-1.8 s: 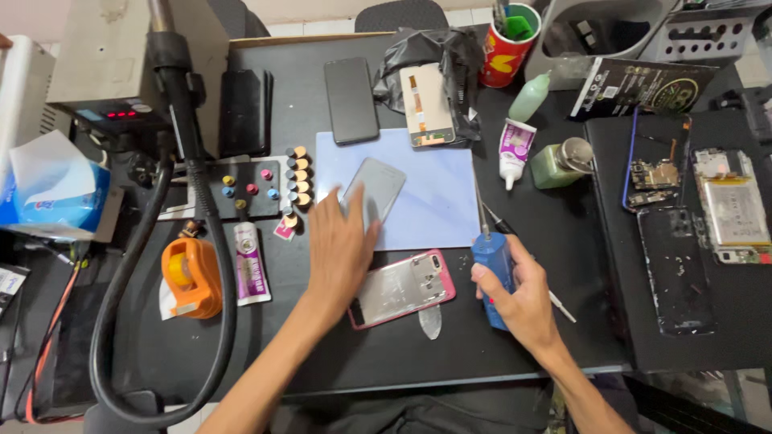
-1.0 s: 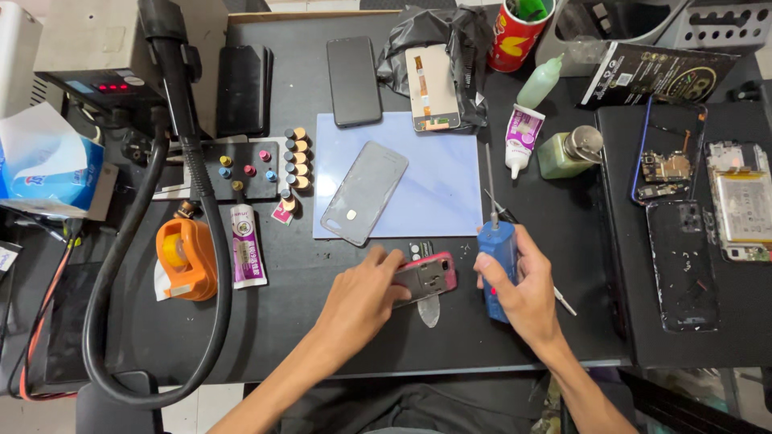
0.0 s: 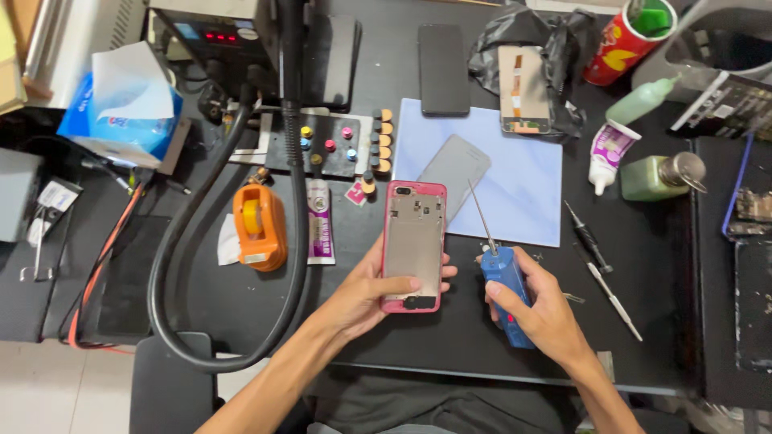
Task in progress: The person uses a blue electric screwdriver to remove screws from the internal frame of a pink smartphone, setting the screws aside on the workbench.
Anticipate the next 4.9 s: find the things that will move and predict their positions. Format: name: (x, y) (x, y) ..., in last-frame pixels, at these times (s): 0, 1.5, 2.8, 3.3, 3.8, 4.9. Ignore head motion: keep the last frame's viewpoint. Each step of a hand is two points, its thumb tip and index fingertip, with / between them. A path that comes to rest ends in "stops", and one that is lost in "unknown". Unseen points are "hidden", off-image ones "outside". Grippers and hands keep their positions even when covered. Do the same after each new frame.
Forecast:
pink smartphone frame: (414, 247) (425, 262) stops
blue electric screwdriver: (505, 289) (498, 303) (498, 305) stops
left hand: (418, 281)/(423, 220) (404, 312)/(435, 236) stops
right hand: (491, 289)/(484, 265) (477, 313)/(490, 293) (477, 317)/(491, 292) (473, 322)/(486, 292) stops

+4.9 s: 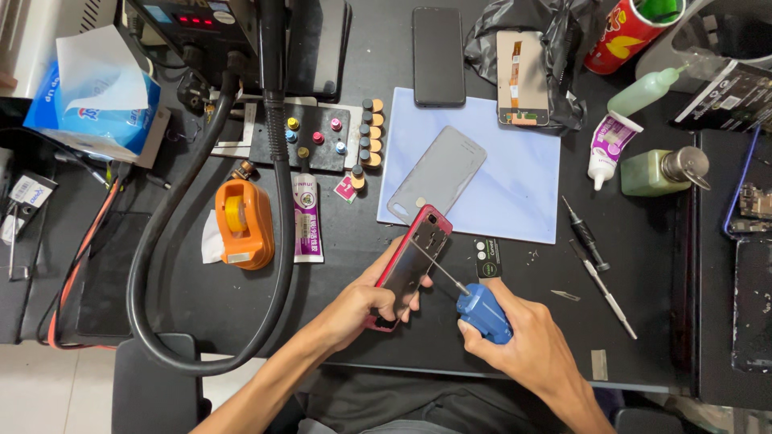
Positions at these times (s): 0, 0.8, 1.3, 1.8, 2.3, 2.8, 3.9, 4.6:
pink smartphone frame: (410, 265) (409, 264) (408, 264) (408, 264) (408, 262) (411, 265) (411, 269) (438, 318)
blue electric screwdriver: (484, 312) (480, 316) (480, 317) (477, 319) (476, 318) (475, 316) (479, 309) (484, 332)
left hand: (384, 317)/(423, 237) (386, 314)/(424, 237) (386, 315)/(423, 235) (386, 313)/(418, 233) (385, 308)/(417, 233) (386, 313)/(421, 234) (386, 314)/(424, 237) (441, 331)/(455, 284)
right hand: (463, 328)/(476, 291) (461, 332)/(474, 289) (460, 334)/(470, 300) (459, 336)/(468, 301) (458, 336)/(467, 302) (456, 331)/(469, 301) (458, 324)/(474, 290) (483, 317)/(449, 311)

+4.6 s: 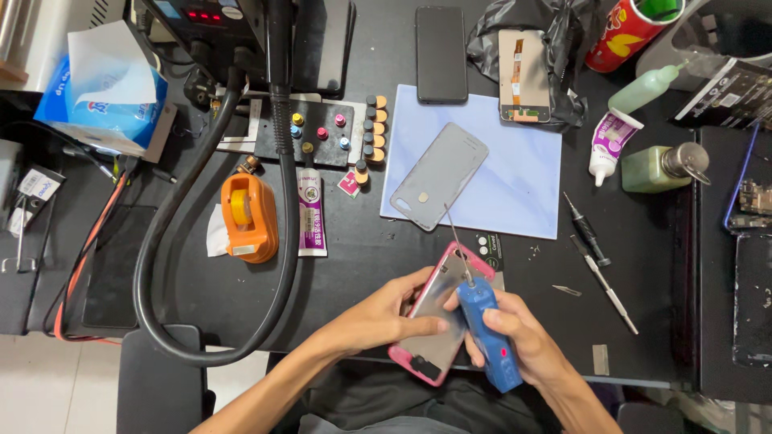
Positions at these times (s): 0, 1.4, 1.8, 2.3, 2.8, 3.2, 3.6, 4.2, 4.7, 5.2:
pink smartphone frame: (442, 315) (447, 343) (454, 315) (454, 313) (441, 303) (429, 279) (422, 259) (400, 249) (410, 262) (412, 266)
blue electric screwdriver: (487, 328) (485, 348) (496, 323) (497, 321) (496, 318) (527, 300) (510, 315) (479, 316) (483, 318) (487, 317)
left hand: (444, 327)/(458, 281) (312, 189)/(312, 197) (375, 239)/(374, 231) (381, 234)/(373, 234) (417, 255)/(476, 295) (401, 237)/(459, 266) (396, 219)/(456, 246) (379, 223)/(421, 238) (396, 236)/(432, 249) (397, 238)/(435, 253)
right hand: (486, 313)/(452, 308) (467, 351)/(454, 338) (495, 319)/(466, 310) (500, 318)/(467, 310) (500, 318)/(467, 300) (536, 288)/(499, 268) (500, 313)/(479, 291) (458, 330)/(472, 299) (462, 331)/(478, 303) (465, 329)/(483, 299)

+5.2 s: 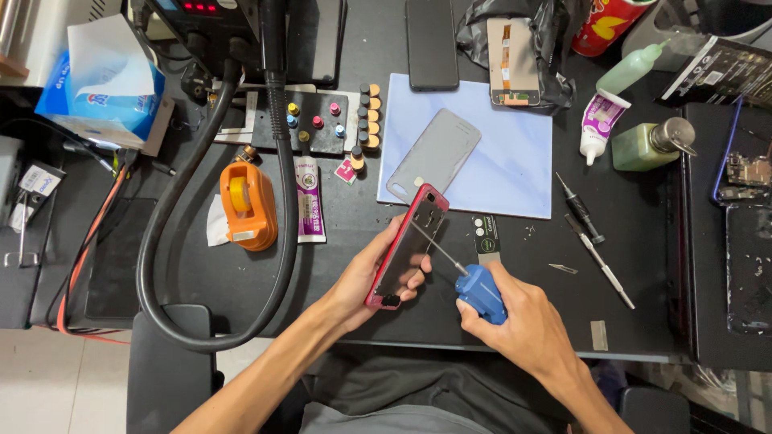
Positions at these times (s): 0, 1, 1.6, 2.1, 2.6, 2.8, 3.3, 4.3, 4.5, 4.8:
blue electric screwdriver: (481, 294) (482, 295) (475, 299) (470, 306) (471, 305) (463, 311) (471, 305) (494, 288) stops
left hand: (392, 220)/(429, 234) (393, 221)/(429, 229) (389, 219)/(424, 239) (387, 217)/(423, 240) (387, 217)/(423, 238) (382, 214)/(419, 236) (378, 214)/(421, 232) (395, 220)/(443, 252) (394, 221)/(442, 246) (397, 224)/(439, 232)
right hand: (460, 306)/(477, 278) (461, 307)/(481, 283) (456, 315)/(472, 288) (453, 321)/(465, 287) (452, 320)/(466, 288) (446, 327)/(463, 294) (452, 320)/(466, 291) (472, 299)/(486, 271) stops

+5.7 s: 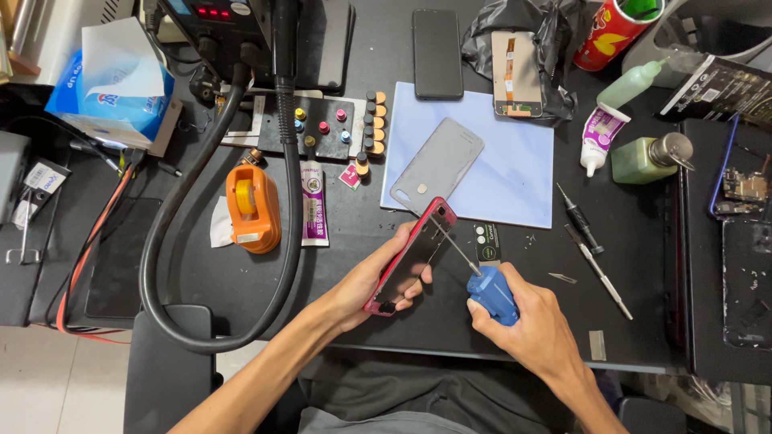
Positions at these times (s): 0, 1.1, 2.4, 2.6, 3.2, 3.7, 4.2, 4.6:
pink smartphone frame: (410, 257) (410, 255) (406, 252) (406, 251) (417, 269) (436, 319) stops
blue electric screwdriver: (492, 295) (488, 298) (475, 309) (475, 309) (481, 316) (482, 325) (472, 329) (475, 327)
left hand: (400, 228)/(435, 233) (399, 228)/(433, 226) (394, 219)/(430, 244) (393, 219)/(428, 243) (409, 239)/(444, 251) (429, 260)/(438, 241) (406, 236)/(409, 236) (402, 231)/(405, 230)
right hand: (471, 306)/(485, 277) (466, 310)/(483, 288) (455, 326)/(468, 292) (455, 325)/(470, 295) (466, 319)/(458, 295) (479, 317)/(449, 315) (463, 324)/(440, 319) (464, 325)/(444, 317)

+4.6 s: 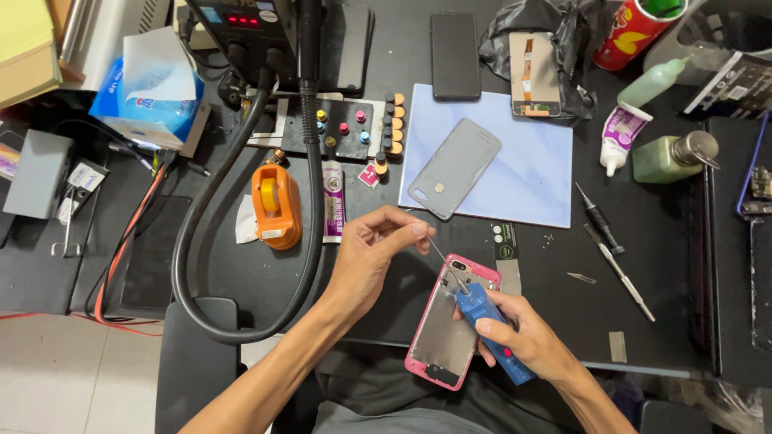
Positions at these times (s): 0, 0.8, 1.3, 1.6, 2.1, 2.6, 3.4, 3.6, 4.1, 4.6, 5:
pink smartphone frame: (451, 322) (473, 304) (470, 300) (451, 279) (413, 245) (413, 247) (410, 242) stops
blue electric screwdriver: (491, 328) (516, 315) (515, 312) (514, 306) (484, 311) (484, 313) (482, 319) (482, 316) (481, 320) (479, 319) (474, 323)
left hand: (418, 230)/(421, 230) (409, 218)/(395, 235) (446, 244)/(470, 261) (431, 236)/(482, 276) (399, 218)/(430, 209) (403, 220)/(429, 203) (399, 218)/(418, 199) (400, 219)/(420, 198) (397, 218)/(417, 196) (398, 217)/(419, 198) (395, 214)/(423, 201)
right hand: (479, 325)/(459, 318) (517, 307)/(486, 302) (524, 304)/(488, 296) (507, 305)/(485, 282) (464, 327)/(479, 293) (465, 327)/(479, 298) (464, 331)/(479, 302) (465, 330)/(481, 304) (462, 333)/(477, 304) (461, 332)/(478, 306) (457, 336)/(474, 310)

